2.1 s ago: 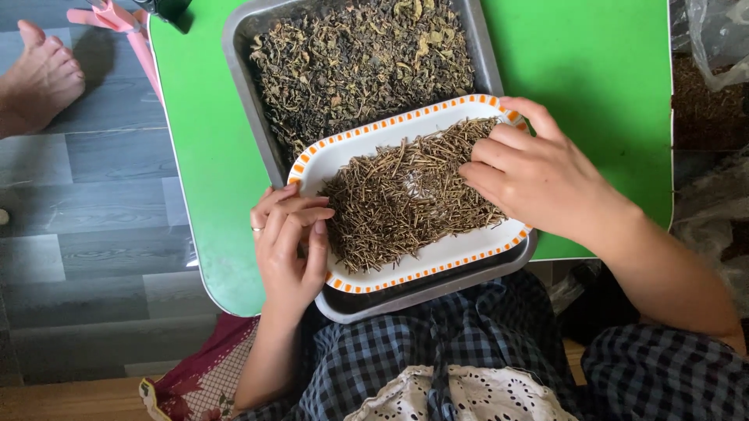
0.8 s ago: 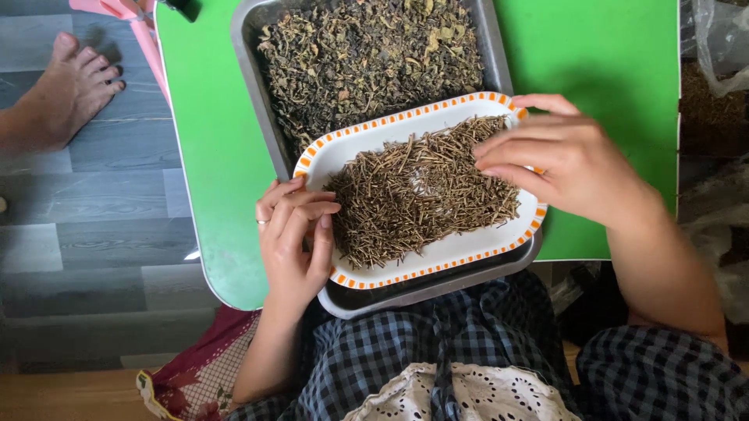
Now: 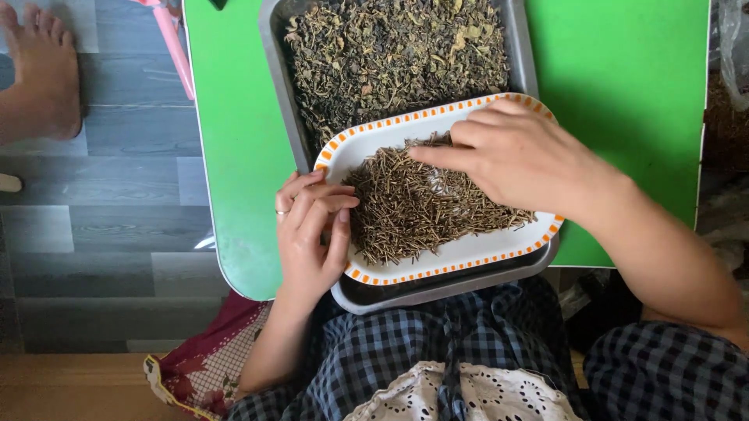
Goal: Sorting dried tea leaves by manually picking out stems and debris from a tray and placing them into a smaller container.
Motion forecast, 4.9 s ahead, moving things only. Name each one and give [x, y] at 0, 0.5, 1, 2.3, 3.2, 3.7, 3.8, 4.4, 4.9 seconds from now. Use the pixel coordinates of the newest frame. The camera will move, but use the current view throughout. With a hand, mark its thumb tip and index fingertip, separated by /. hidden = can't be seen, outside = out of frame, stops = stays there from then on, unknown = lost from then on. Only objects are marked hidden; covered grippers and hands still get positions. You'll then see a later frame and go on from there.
right hand: [469, 163]/[413, 151] [470, 176]/[432, 168] [476, 165]/[434, 163] [483, 152]/[473, 164] [466, 143]/[476, 152] [447, 150]/[458, 164] [453, 144]/[458, 166] [448, 145]/[460, 156] [444, 154]/[450, 165]

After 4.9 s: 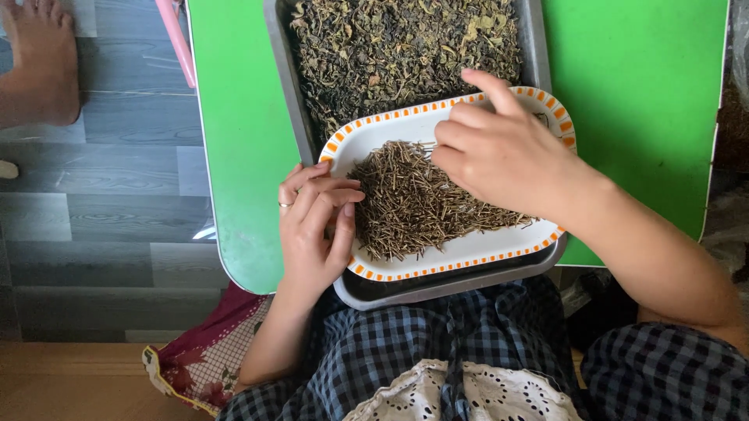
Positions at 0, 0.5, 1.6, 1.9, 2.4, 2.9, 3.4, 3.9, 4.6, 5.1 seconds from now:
left hand: [347, 203]/[360, 201] [347, 202]/[360, 201] [346, 199]/[357, 196] [348, 201]/[357, 197] [349, 200]/[357, 198] [345, 201]/[356, 198] [345, 204]/[356, 200] [335, 201]/[331, 177] [338, 200]/[338, 178] [339, 202]/[341, 181]
right hand: [450, 147]/[456, 159] [447, 171]/[442, 164] [598, 68]/[612, 68] [656, 7]/outside [657, 7]/[674, 25] unknown

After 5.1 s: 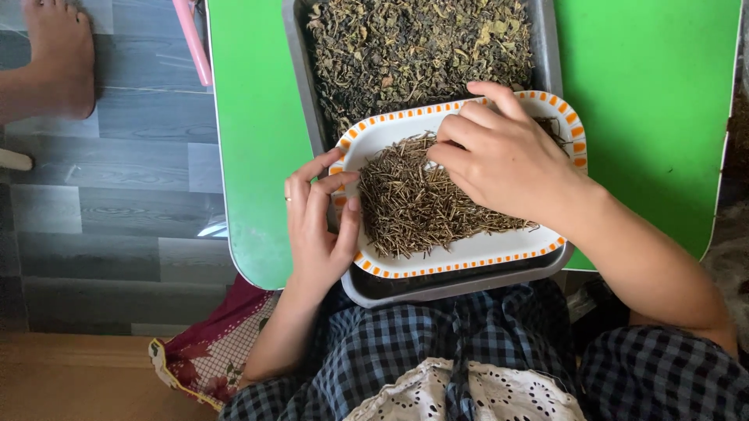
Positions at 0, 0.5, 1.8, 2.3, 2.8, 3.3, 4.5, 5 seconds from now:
right hand: [442, 153]/[437, 156] [434, 148]/[443, 158] [431, 141]/[439, 163] [431, 156]/[430, 163] [426, 147]/[430, 164] [420, 148]/[426, 166] [510, 147]/[500, 154] [497, 148]/[488, 156]

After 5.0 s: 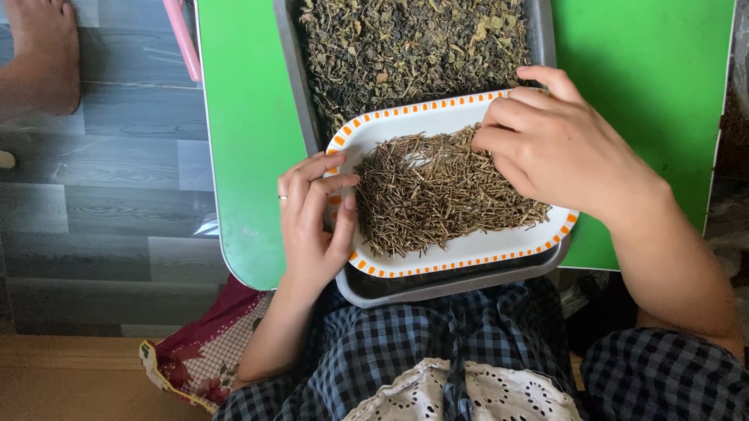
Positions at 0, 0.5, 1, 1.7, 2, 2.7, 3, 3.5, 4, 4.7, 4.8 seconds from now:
right hand: [492, 144]/[482, 151] [468, 139]/[479, 154] [476, 156]/[486, 160] [465, 132]/[472, 144] [472, 135]/[477, 147] [475, 130]/[476, 152] [465, 135]/[470, 156] [458, 153]/[464, 151] [487, 167]/[506, 175] [516, 169]/[523, 162] [513, 161]/[520, 157]

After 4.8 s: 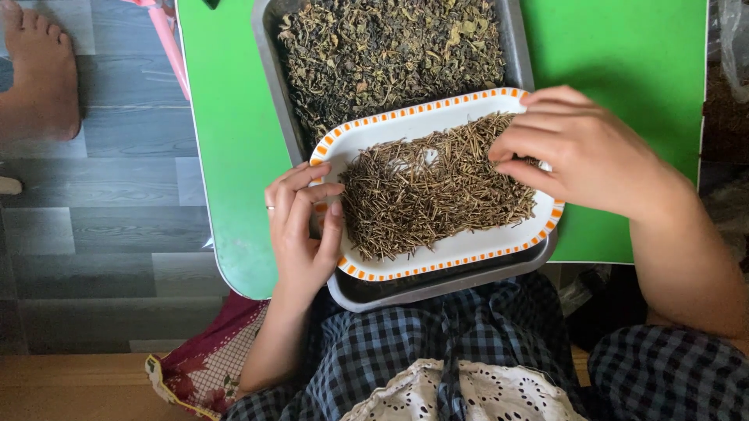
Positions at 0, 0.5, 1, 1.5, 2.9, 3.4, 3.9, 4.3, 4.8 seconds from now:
small dried tea stem: hidden hidden hidden hidden [409, 223] [413, 241] [418, 251] [472, 198] hidden
left hand: [335, 202]/[340, 192] [335, 204]/[338, 193] [335, 205]/[339, 193] [335, 203]/[340, 193] [405, 239]/[397, 226] [404, 244]/[406, 243] [405, 255]/[409, 251] [334, 151]/[336, 152] [342, 111]/[353, 103]
right hand: [493, 162]/[499, 157] [454, 167]/[448, 159] [467, 168]/[459, 172] [457, 181]/[458, 178] [433, 229]/[415, 217] [430, 251]/[419, 239] [436, 250]/[430, 251] [475, 200]/[474, 195] [443, 199]/[419, 173]

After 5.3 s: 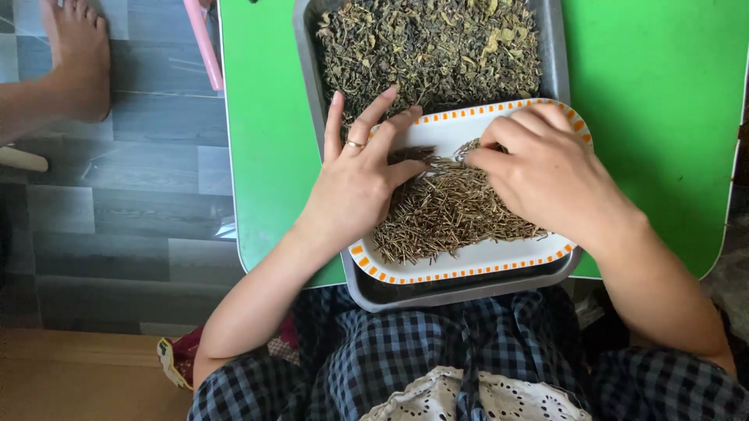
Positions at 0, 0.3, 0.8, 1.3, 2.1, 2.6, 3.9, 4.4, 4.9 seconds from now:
left hand: [417, 173]/[423, 166] [388, 160]/[404, 157] [379, 148]/[398, 147] [384, 152]/[402, 151] [465, 218]/[460, 198] [453, 204]/[455, 196] [456, 216]/[458, 205] [454, 208]/[453, 200] [455, 210]/[457, 193]
right hand: [487, 168]/[475, 165] [479, 161]/[476, 159] [476, 167]/[472, 164] [472, 157]/[475, 167] [477, 204]/[481, 209] [467, 202]/[468, 202] [471, 211]/[470, 214] [465, 202]/[469, 203] [464, 203]/[471, 208]

